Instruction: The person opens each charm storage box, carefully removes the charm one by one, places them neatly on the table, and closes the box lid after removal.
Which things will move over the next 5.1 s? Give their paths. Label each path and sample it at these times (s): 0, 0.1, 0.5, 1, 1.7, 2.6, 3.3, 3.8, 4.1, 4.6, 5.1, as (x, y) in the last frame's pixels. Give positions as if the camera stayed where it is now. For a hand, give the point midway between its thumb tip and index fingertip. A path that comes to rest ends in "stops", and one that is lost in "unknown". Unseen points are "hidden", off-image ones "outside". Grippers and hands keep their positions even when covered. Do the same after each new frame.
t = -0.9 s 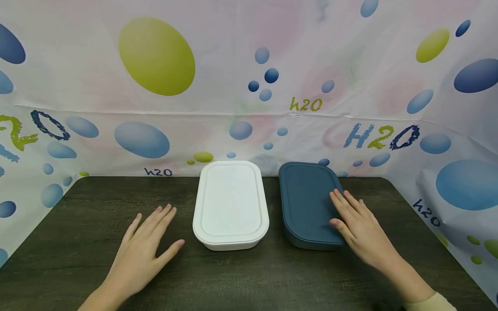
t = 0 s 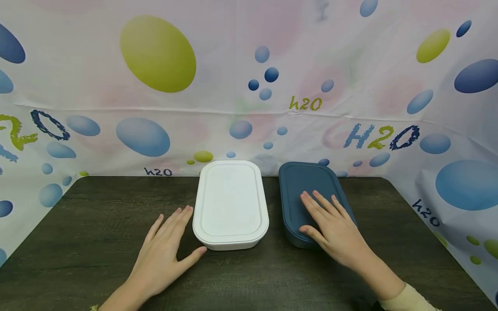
white plastic box lid: (231, 201) (231, 201) (231, 201) (231, 201) (231, 201) (231, 201) (232, 200) (232, 199) (231, 196) (228, 192) (225, 188)
left hand: (199, 228) (199, 227) (201, 223) (207, 223) (209, 224) unknown
right hand: (300, 213) (297, 214) (286, 215) (270, 217) (260, 222) (258, 222) (259, 220) (259, 219) (258, 217) (260, 203) (258, 198)

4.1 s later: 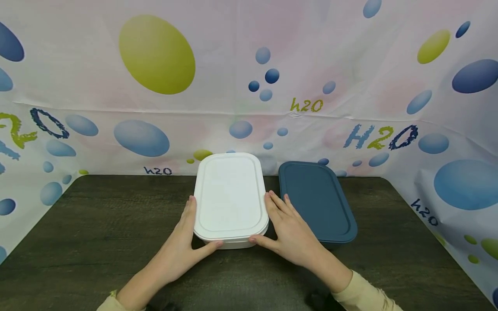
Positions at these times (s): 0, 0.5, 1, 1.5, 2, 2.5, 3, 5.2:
white plastic box lid: (230, 195) (228, 191) (225, 187) (217, 190) (209, 191) (196, 189) (164, 179) (95, 212)
right hand: (258, 216) (260, 202) (258, 197) (247, 199) (239, 199) (223, 194) (178, 236) (134, 230)

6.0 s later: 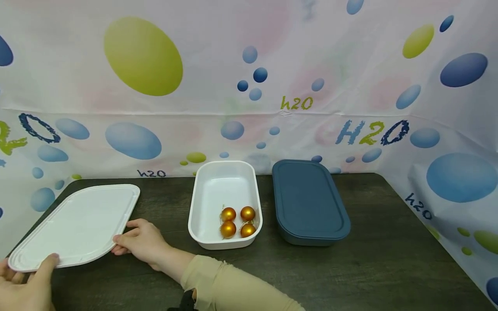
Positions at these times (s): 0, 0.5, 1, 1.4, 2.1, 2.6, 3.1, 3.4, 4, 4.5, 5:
left hand: (27, 261) (34, 262) (40, 277) (35, 275) (20, 267) (54, 251) (127, 230) (157, 227) (210, 226) (243, 231) (273, 233)
right hand: (115, 231) (111, 234) (102, 241) (97, 242) (99, 243) (120, 248) (149, 246) (173, 239) (225, 226) (259, 217) (283, 211)

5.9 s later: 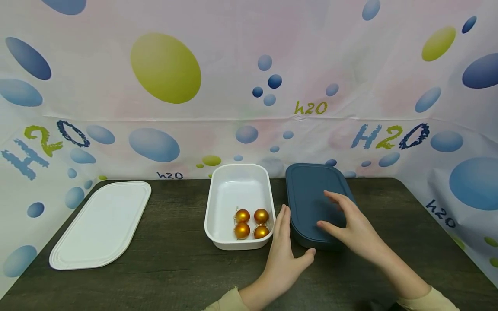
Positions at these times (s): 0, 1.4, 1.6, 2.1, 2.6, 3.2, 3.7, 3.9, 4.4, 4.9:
right hand: (321, 208) (348, 194) stops

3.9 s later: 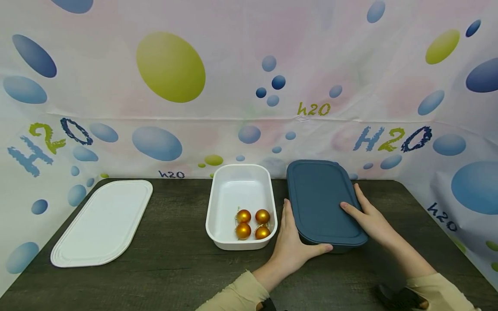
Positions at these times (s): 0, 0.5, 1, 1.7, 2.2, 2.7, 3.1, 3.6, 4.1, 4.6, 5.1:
dark blue plastic box lid: (325, 201) (327, 198) (328, 197) (329, 195) (325, 197) (319, 198) (315, 194) (312, 188) (297, 183) (290, 178) (282, 174)
right hand: (350, 192) (353, 187) (358, 184) (359, 182) (355, 182) (348, 181) (351, 174) (320, 192) (299, 204) (288, 206) (300, 200)

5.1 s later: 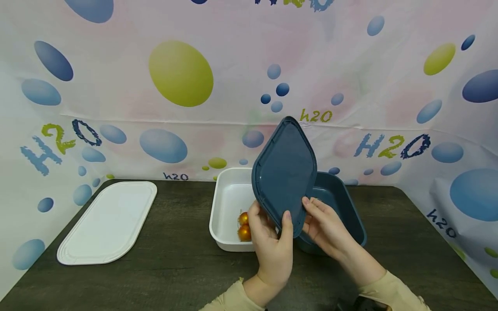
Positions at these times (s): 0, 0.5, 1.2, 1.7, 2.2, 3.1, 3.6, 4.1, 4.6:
dark blue plastic box lid: (285, 176) (284, 175) (270, 190) (259, 195) (242, 195) (193, 208) (178, 217) (167, 223) (167, 228)
left hand: (279, 203) (274, 203) (233, 190) (223, 198) (206, 202) (155, 217) (137, 226) (126, 234) (130, 236)
right hand: (301, 202) (310, 195) (302, 203) (293, 203) (279, 201) (233, 215) (214, 224) (204, 233) (203, 244)

